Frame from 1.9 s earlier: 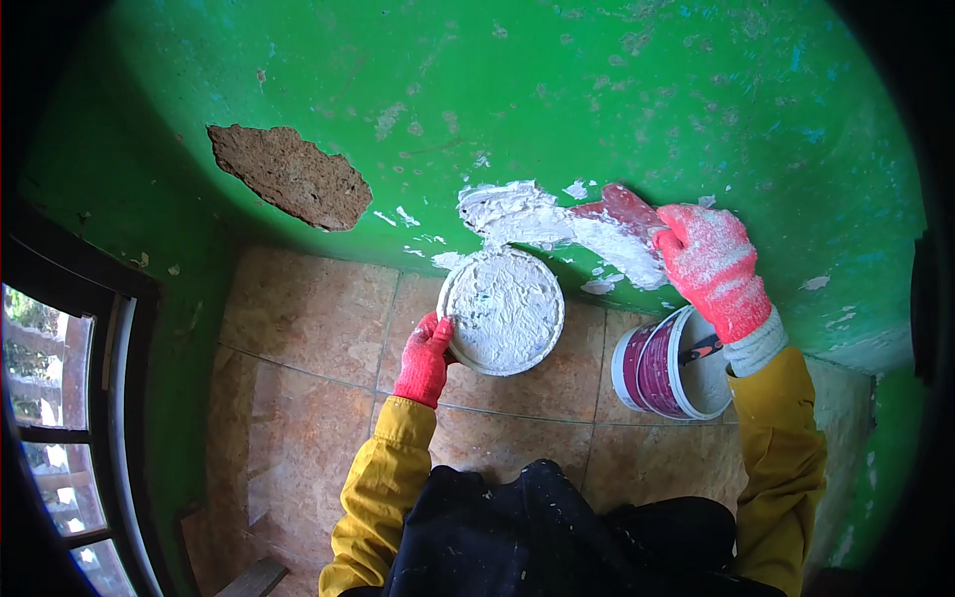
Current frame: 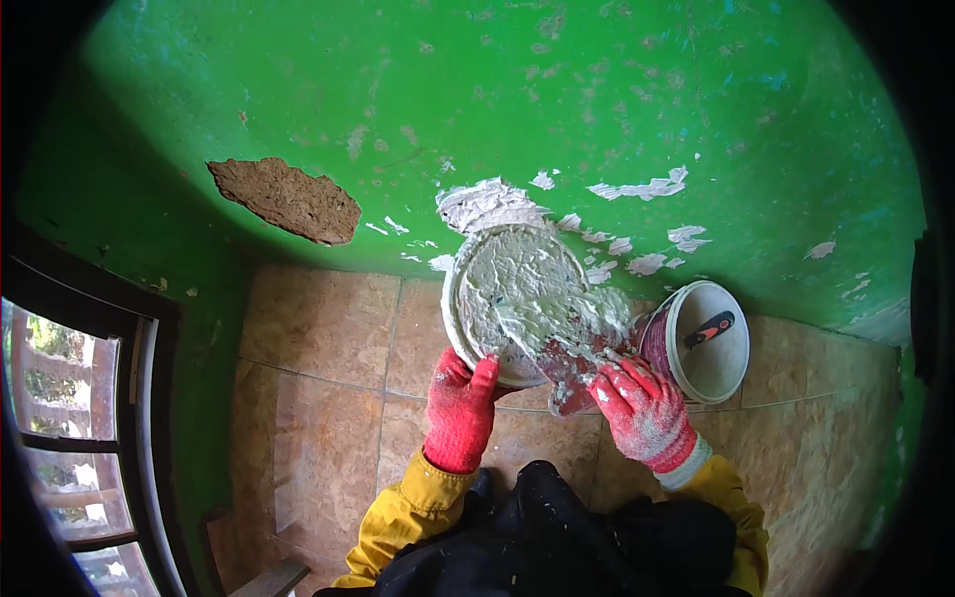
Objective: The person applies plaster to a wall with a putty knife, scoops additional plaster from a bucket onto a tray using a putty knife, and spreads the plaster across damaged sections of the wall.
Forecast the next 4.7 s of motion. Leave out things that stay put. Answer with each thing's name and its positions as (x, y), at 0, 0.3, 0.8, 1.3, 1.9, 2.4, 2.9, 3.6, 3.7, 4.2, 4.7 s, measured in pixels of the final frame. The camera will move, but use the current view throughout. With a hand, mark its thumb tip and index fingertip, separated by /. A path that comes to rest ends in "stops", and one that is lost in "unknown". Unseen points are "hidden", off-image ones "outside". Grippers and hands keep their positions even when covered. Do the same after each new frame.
round white plaster-covered lid tray: (516, 304) (544, 316) (514, 362) (500, 337) (502, 332) (520, 344) (492, 347) stops
wide red plastering scraper: (575, 346) (559, 340) (521, 274) (502, 234) (556, 249) (533, 356) (503, 378) stops
putty knife with black and orange handle: (709, 330) (709, 330) (709, 330) (709, 330) (709, 330) (709, 330) (709, 330) (721, 324) (718, 320) (704, 331) (690, 340)
left hand: (489, 360)/(487, 338) (524, 372)/(516, 350) (472, 401)/(469, 386) (436, 371)/(438, 357) (439, 362)/(441, 350) (497, 368)/(501, 360) (511, 377)/(515, 374) (732, 328)/(720, 313) (734, 326)/(724, 308) (724, 316)/(716, 295) (718, 312)/(708, 291)
right hand: (607, 403)/(599, 382) (591, 397)/(585, 370) (578, 312)/(566, 287) (512, 232)/(509, 212) (561, 253)/(559, 229) (556, 396)/(546, 366) (718, 341)/(715, 324) (768, 335)/(765, 332) (767, 334)/(763, 329) (740, 323)/(740, 321) (732, 320)/(731, 316)

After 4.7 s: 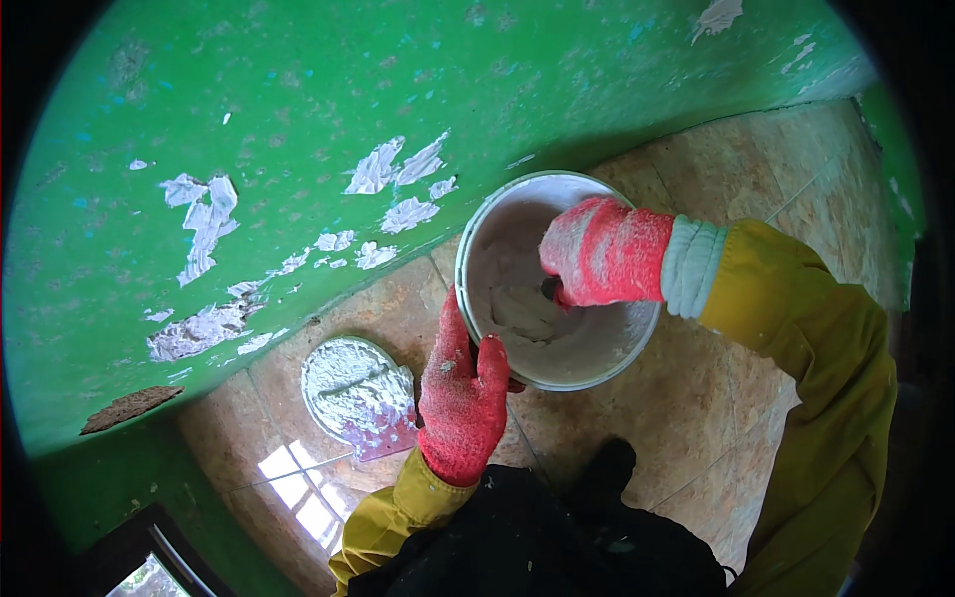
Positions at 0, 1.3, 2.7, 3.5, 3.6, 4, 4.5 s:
wide red plastering scraper: (373, 415) (373, 415) (360, 443) (350, 462) (356, 464) (356, 457) (334, 449)
putty knife with black and orange handle: (551, 290) (564, 323) (359, 464) (339, 483) (338, 475) (341, 450) (416, 458)
left hand: (490, 341)/(460, 287) (364, 466)/(341, 439) (266, 536)/(268, 527) (240, 542)/(241, 533) stops
right hand: (575, 287)/(577, 267) (537, 411)/(537, 383) (317, 552)/(294, 535) (301, 545)/(264, 537) (298, 539)/(261, 531) (310, 514)/(272, 504) (366, 568)/(338, 550)

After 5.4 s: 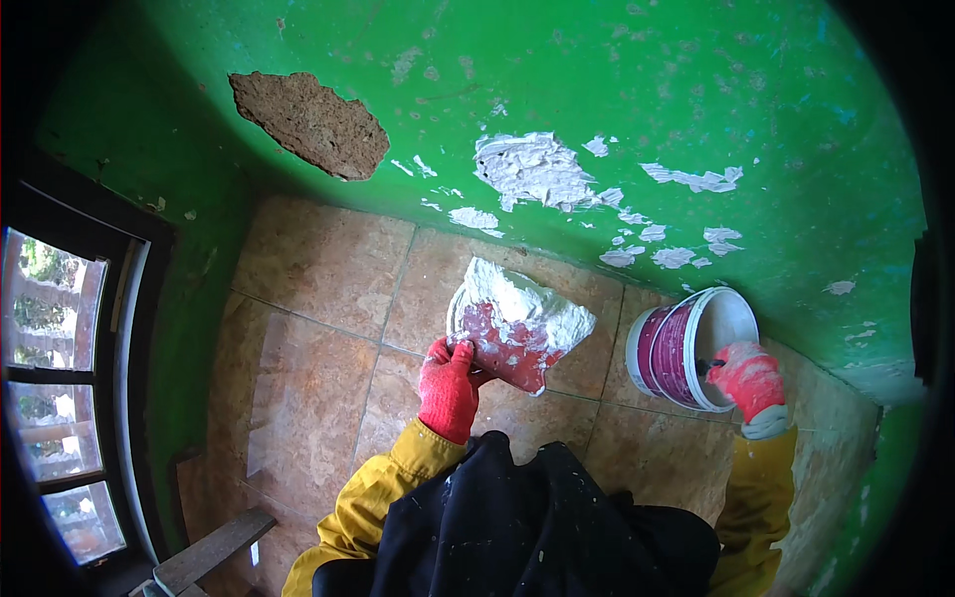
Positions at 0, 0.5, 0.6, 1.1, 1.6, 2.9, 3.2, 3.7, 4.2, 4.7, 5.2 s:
round white plaster-covered lid tray: (492, 318) (492, 318) (492, 318) (492, 318) (467, 312) (484, 293) (486, 288) (465, 279) (459, 270) (462, 269) (459, 258)
wide red plastering scraper: (519, 325) (519, 296) (517, 285) (490, 225) (447, 187) (463, 150) (511, 142) (463, 229) (459, 216) (450, 200) (448, 188)
putty knife with black and orange handle: (707, 366) (721, 332) stops
left hand: (466, 343)/(471, 334) (474, 329)/(475, 325) (475, 324)/(475, 319) (462, 266)/(460, 265) (437, 344)/(433, 347) (457, 326)/(456, 322) (459, 323)/(454, 314) (431, 297)/(433, 301) (423, 288)/(424, 292) stops
right hand: (716, 373)/(726, 362) (566, 376)/(559, 338) (555, 359)/(542, 323) (535, 294)/(515, 264) (509, 226)/(483, 201) (533, 179)/(520, 153) (569, 197)/(564, 188) (512, 270)/(499, 258) (481, 258)/(473, 248) (475, 236)/(465, 223) (485, 221)/(475, 206)

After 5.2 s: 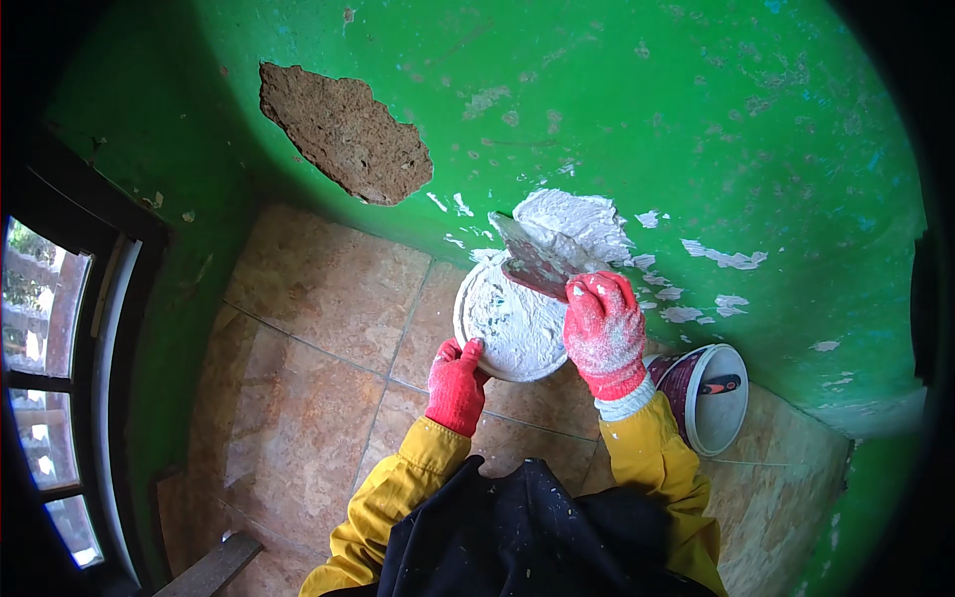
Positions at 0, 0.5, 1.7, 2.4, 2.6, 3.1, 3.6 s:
round white plaster-covered lid tray: (513, 316) (513, 316) (523, 322) (538, 334) (542, 333) (548, 329) (547, 327)
wide red plastering scraper: (543, 261) (567, 231) (666, 257) (608, 280) (608, 271) (646, 277) (694, 295)
left hand: (474, 340)/(474, 343) (470, 341)/(470, 342) (477, 345)/(478, 347) (492, 355)/(493, 354) (498, 352)/(498, 352) (505, 347)/(505, 343) (502, 345)/(503, 343)
right hand: (575, 300)/(572, 287) (623, 256)/(624, 239) (712, 294)/(714, 271) (647, 310)/(648, 293) (645, 298)/(649, 280) (680, 305)/(681, 284) (718, 327)/(723, 307)

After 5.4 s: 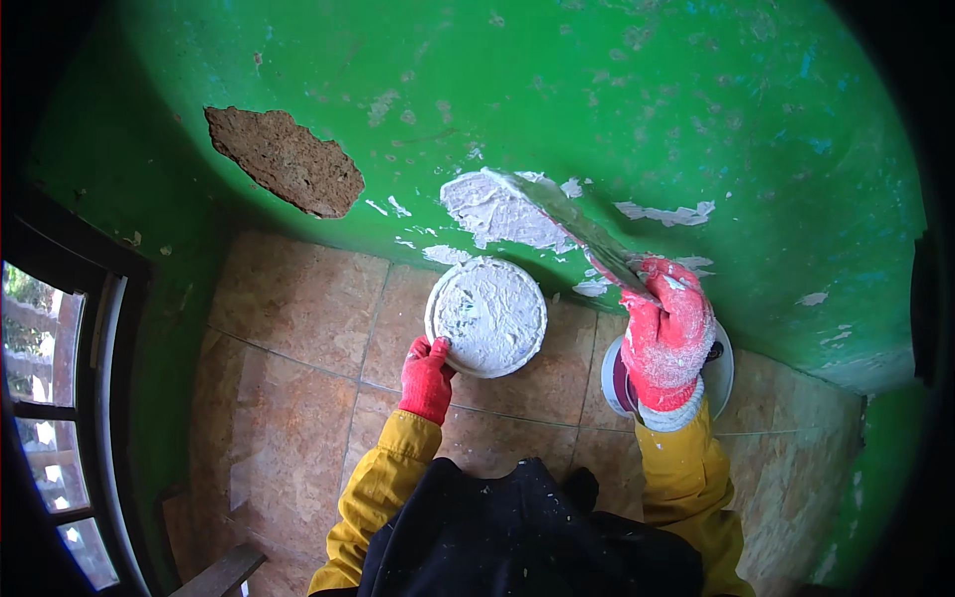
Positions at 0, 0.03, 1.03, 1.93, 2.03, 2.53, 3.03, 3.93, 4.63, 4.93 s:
round white plaster-covered lid tray: (485, 316) (485, 318) (468, 309) (461, 304) (461, 304) (452, 309) (458, 303) (457, 302) (463, 301) (467, 301)
wide red plastering scraper: (579, 233) (578, 234) (463, 207) (538, 174) (526, 189) (453, 255) (464, 252) (439, 213) (499, 195) (533, 195)
left hand: (442, 338)/(445, 339) (439, 340)/(442, 342) (424, 328)/(427, 326) (417, 324)/(419, 323) (417, 324)/(418, 323) (410, 328)/(413, 329) (417, 322)/(419, 321) (413, 322)/(415, 322) (419, 322)/(421, 320) (422, 321)/(425, 319)
right hand: (630, 293)/(649, 278) (628, 296)/(647, 282) (521, 221)/(515, 204) (597, 231)/(599, 197) (585, 241)/(586, 207) (491, 294)/(488, 276) (494, 287)/(491, 279) (487, 242)/(500, 229) (542, 231)/(566, 224) (569, 241)/(595, 241)

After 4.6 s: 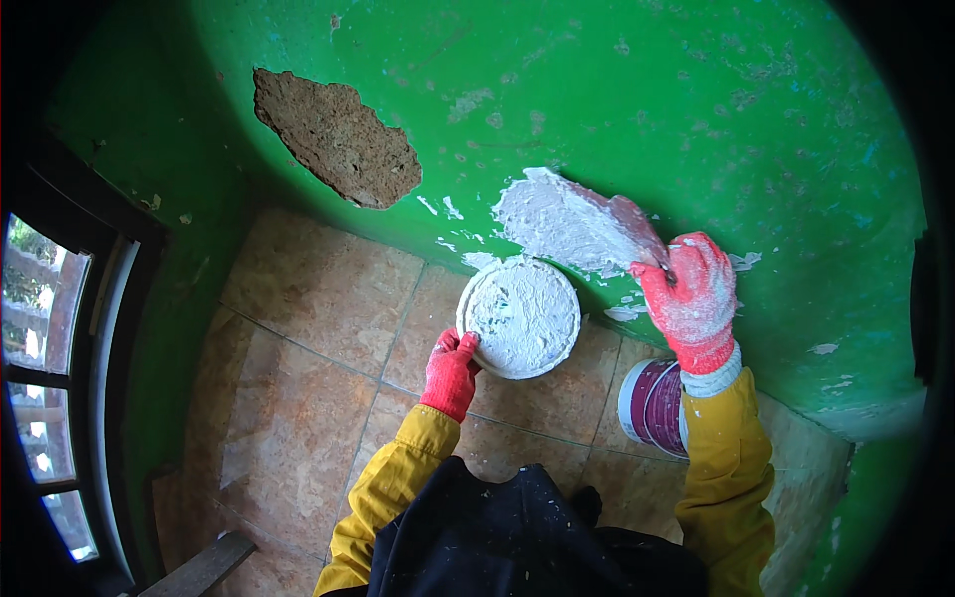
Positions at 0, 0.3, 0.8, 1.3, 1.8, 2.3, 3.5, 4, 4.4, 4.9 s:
round white plaster-covered lid tray: (518, 316) (522, 316) (531, 321) (518, 324) (535, 323) (549, 322) (570, 330) (574, 327) (581, 326) (582, 323)
wide red plastering scraper: (604, 225) (636, 231) (607, 298) (560, 256) (591, 245) (627, 247) (688, 302) (698, 299) (687, 280) (684, 279)
left hand: (471, 333)/(471, 331) (474, 332)/(476, 330) (483, 339)/(484, 337) (472, 339)/(473, 340) (488, 340)/(489, 336) (501, 337)/(502, 334) (523, 343)/(523, 339) (528, 337)/(527, 334) (535, 334)/(534, 329) (535, 330)/(536, 326)
right hand: (641, 268)/(666, 267) (661, 282)/(688, 286) (639, 357)/(663, 350) (585, 303)/(603, 303) (616, 294)/(640, 289) (658, 292)/(682, 294) (717, 331)/(732, 328) (732, 323)/(742, 311) (718, 297)/(724, 285) (721, 296)/(726, 283)

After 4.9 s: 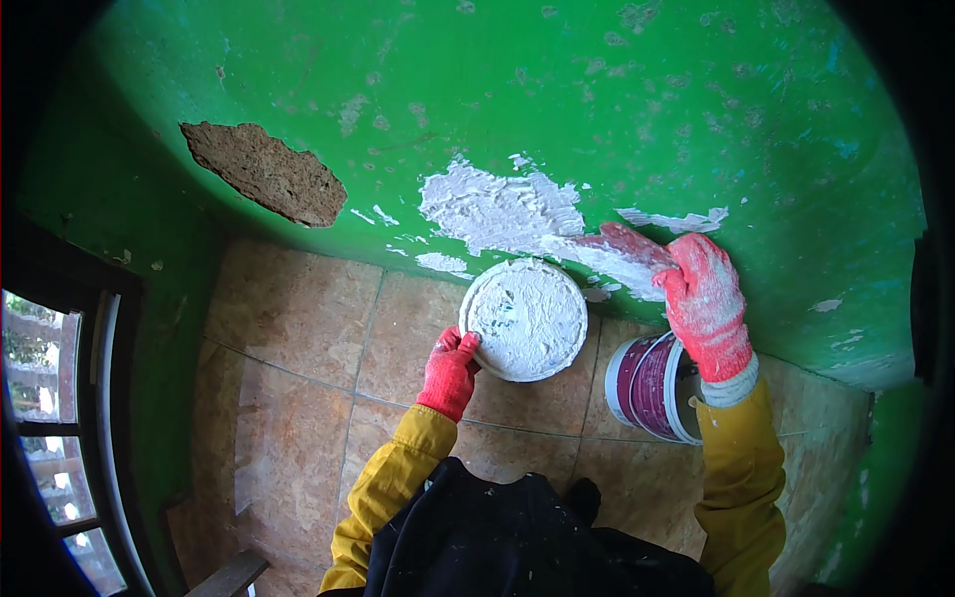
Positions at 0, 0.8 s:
wide red plastering scraper: (616, 260) (638, 262)
right hand: (668, 274)/(672, 258) (694, 285)/(698, 266)

